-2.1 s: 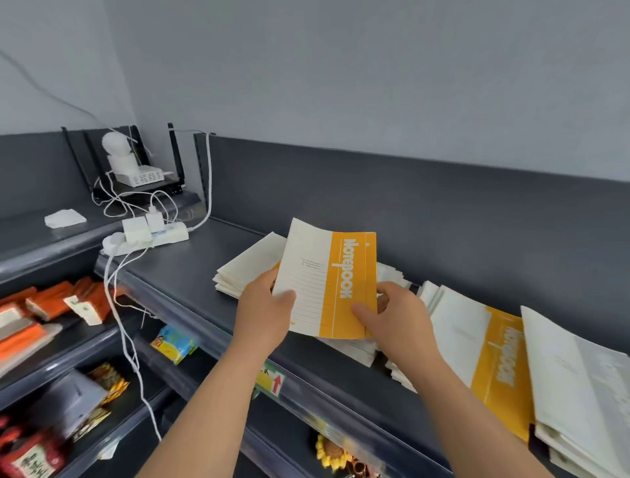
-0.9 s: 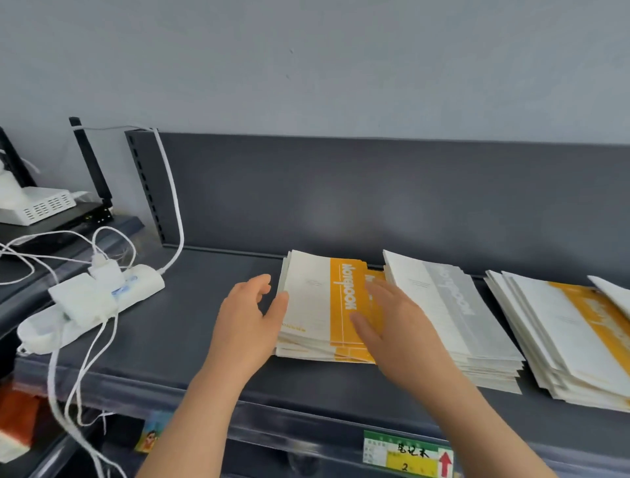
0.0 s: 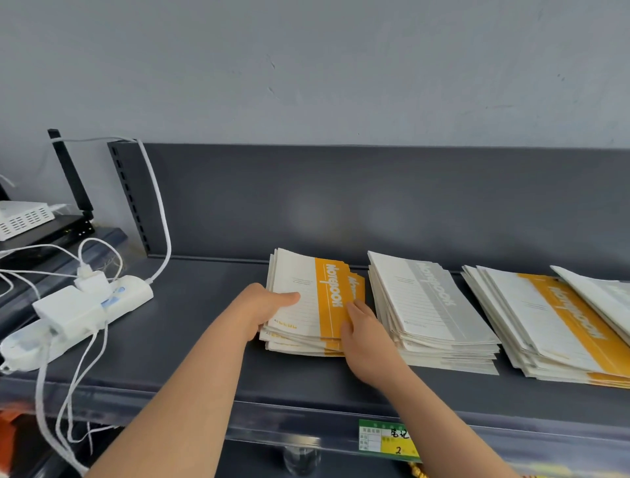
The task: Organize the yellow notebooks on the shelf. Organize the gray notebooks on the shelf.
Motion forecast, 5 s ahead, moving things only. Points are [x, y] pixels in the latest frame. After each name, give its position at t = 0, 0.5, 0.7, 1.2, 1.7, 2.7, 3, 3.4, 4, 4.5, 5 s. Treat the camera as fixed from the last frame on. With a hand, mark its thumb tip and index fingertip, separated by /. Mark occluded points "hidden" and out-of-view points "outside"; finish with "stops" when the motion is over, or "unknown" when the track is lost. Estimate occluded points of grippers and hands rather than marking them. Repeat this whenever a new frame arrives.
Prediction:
yellow and white notebook: [312, 296] [308, 295] [305, 282] [317, 290] [320, 293] [313, 276] [299, 290] [298, 297] [284, 296] stops
stack of yellow notebooks: [314, 306] [310, 305] [311, 288] [316, 284] [319, 288] [313, 276] [298, 292] [297, 301] [286, 302] stops
stack of gray notebooks: [431, 310] [431, 310] [431, 310] [431, 310] [431, 310] [431, 310] [431, 310] [431, 310] [431, 310] [446, 306] [462, 295]
left hand: [301, 296]/[290, 304] [300, 305]/[288, 297] [290, 307]/[286, 281] [299, 248]/[285, 226] [278, 208]/[288, 226] [284, 297]/[279, 278] [272, 294]/[269, 295] [272, 300]/[263, 313] [328, 266]/[314, 263] [412, 280]/[388, 291] [423, 288]/[413, 286]
right hand: [344, 316]/[342, 299] [345, 319]/[352, 289] [332, 294]/[355, 267] [356, 251]/[353, 231] [370, 206]/[352, 222] [336, 303]/[340, 287] [325, 305]/[324, 309] [327, 308]/[329, 318] [386, 275]/[392, 286] [452, 302]/[457, 309] [458, 293]/[460, 288]

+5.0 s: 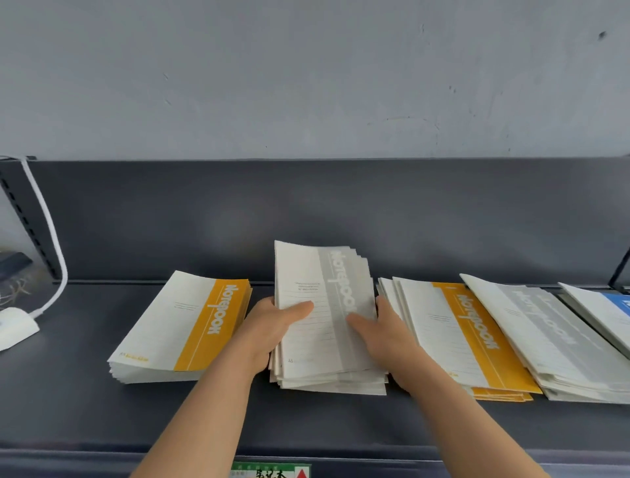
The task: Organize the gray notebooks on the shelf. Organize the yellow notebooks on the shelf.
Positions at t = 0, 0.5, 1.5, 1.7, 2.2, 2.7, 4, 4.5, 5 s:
stack of gray notebooks: [327, 317] [321, 294] [321, 301] [326, 293] [321, 293] [324, 294] [308, 322] stops
left hand: [316, 307]/[312, 304] [317, 272]/[293, 243] [312, 254]/[294, 236] [318, 288]/[289, 253] [326, 313]/[299, 265] [312, 327]/[293, 290] [275, 303]/[278, 319] [273, 298]/[271, 315] [326, 278]/[316, 258]
right hand: [350, 310]/[358, 304] [361, 278]/[356, 255] [364, 235]/[352, 249] [337, 296]/[350, 270] [342, 322]/[346, 273] [344, 322]/[353, 297] [348, 330]/[334, 331] [353, 327]/[338, 331] [398, 306]/[401, 278]

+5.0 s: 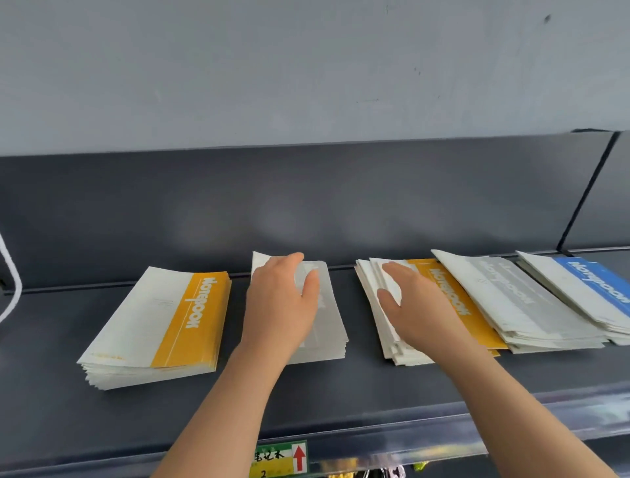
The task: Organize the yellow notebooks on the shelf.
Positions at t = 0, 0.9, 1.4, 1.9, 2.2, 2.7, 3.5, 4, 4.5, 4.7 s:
stack of yellow notebooks: [429, 309] [435, 308] [430, 293] [444, 267] [464, 270] [448, 267] [442, 267] [433, 263] [433, 266] [428, 266]
left hand: [311, 262]/[299, 243] [428, 303]/[395, 301] [421, 292]/[395, 281] [440, 284]/[404, 251] [446, 181]/[416, 187] [437, 247]/[410, 231] [429, 268]/[403, 252] [412, 252]/[401, 248] [410, 254]/[400, 252] [416, 252]/[394, 244]
right hand: [382, 284]/[382, 257] [492, 290]/[493, 293] [495, 289]/[501, 300] [460, 274]/[456, 250] [508, 190]/[475, 197] [462, 246]/[460, 234] [466, 272]/[468, 252] [476, 271]/[460, 237] [468, 277]/[460, 240] [469, 261]/[466, 237]

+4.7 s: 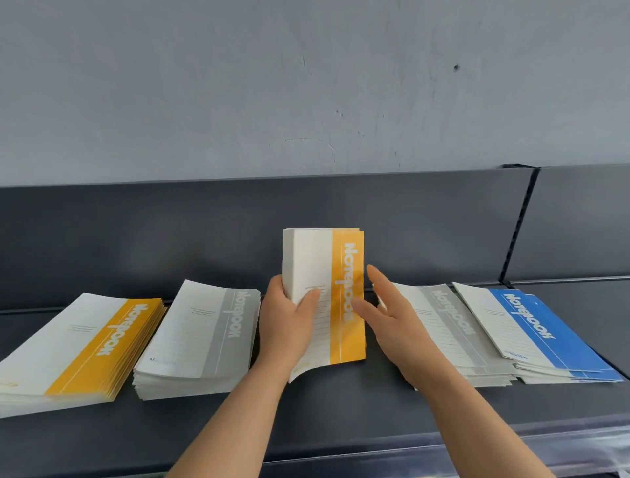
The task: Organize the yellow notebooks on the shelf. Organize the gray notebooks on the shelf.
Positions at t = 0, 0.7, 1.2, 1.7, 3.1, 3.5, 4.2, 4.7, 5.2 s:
stack of yellow notebooks: [324, 299] [357, 329] [342, 331] [336, 289] [326, 314] [325, 331] stops
stack of gray notebooks: [453, 333] [453, 333] [453, 333] [453, 333] [453, 333] [453, 333] [453, 333] [464, 332] [466, 299]
left hand: [314, 284]/[299, 276] [363, 312]/[344, 287] [374, 329]/[335, 285] [301, 298]/[295, 262] [296, 313]/[292, 323] [296, 324]/[285, 335] [339, 298]/[326, 301] [429, 314]/[413, 316] [433, 301]/[418, 289]
right hand: [353, 296]/[350, 272] [367, 312]/[341, 291] [380, 295]/[343, 295] [349, 295]/[355, 271] [351, 310]/[357, 315] [345, 326]/[358, 331] [407, 311]/[417, 309] [483, 322]/[488, 337] [494, 312]/[478, 303]

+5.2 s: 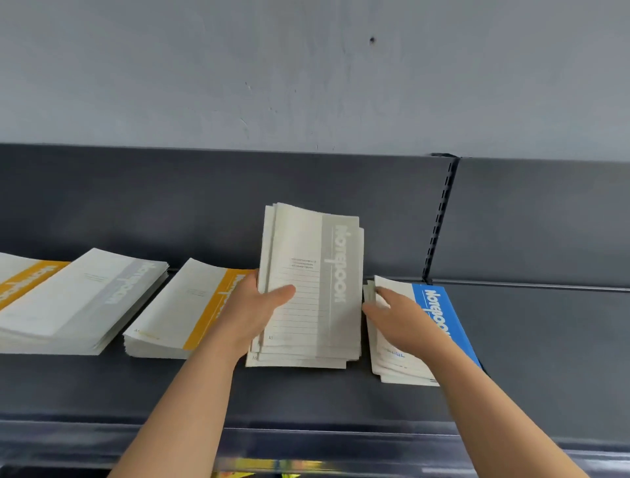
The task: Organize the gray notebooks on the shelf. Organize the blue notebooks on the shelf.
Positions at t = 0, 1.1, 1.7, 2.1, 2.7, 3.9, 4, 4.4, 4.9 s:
stack of gray notebooks: [309, 286] [294, 279] [305, 278] [307, 278] [308, 311] stops
stack of blue notebooks: [423, 330] [423, 330] [423, 330] [423, 330] [423, 330] [416, 332] [415, 332] [427, 303] [440, 286]
left hand: [297, 287]/[292, 273] [288, 210]/[285, 209] [312, 292]/[286, 252] [286, 286]/[284, 264] [289, 299]/[275, 310] [396, 308]/[381, 308] [394, 310]/[381, 308] [413, 282]/[402, 267] [438, 216]/[417, 223]
right hand: [370, 305]/[367, 295] [345, 219]/[340, 229] [334, 304]/[337, 257] [339, 295]/[341, 274] [339, 313]/[345, 322] [442, 323]/[455, 326] [444, 326]/[455, 332] [458, 297]/[460, 293] [497, 237]/[478, 250]

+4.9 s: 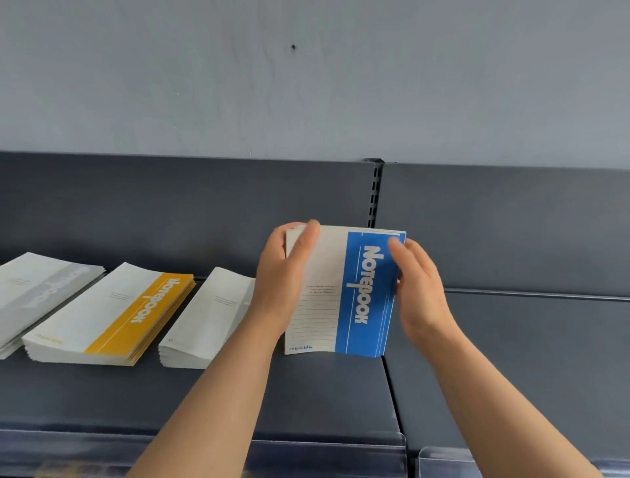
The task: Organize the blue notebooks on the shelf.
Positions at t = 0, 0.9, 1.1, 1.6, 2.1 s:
stack of blue notebooks: [342, 291] [343, 288] [339, 291] [339, 323] [335, 324]
left hand: [315, 221]/[312, 228] [306, 297]/[304, 285] [303, 294]/[300, 289] [306, 310]/[300, 315] [301, 314]/[301, 312]
right hand: [388, 242]/[377, 255] [372, 315]/[367, 302] [372, 309]/[368, 295] [368, 330]/[372, 336] [369, 332]/[375, 337]

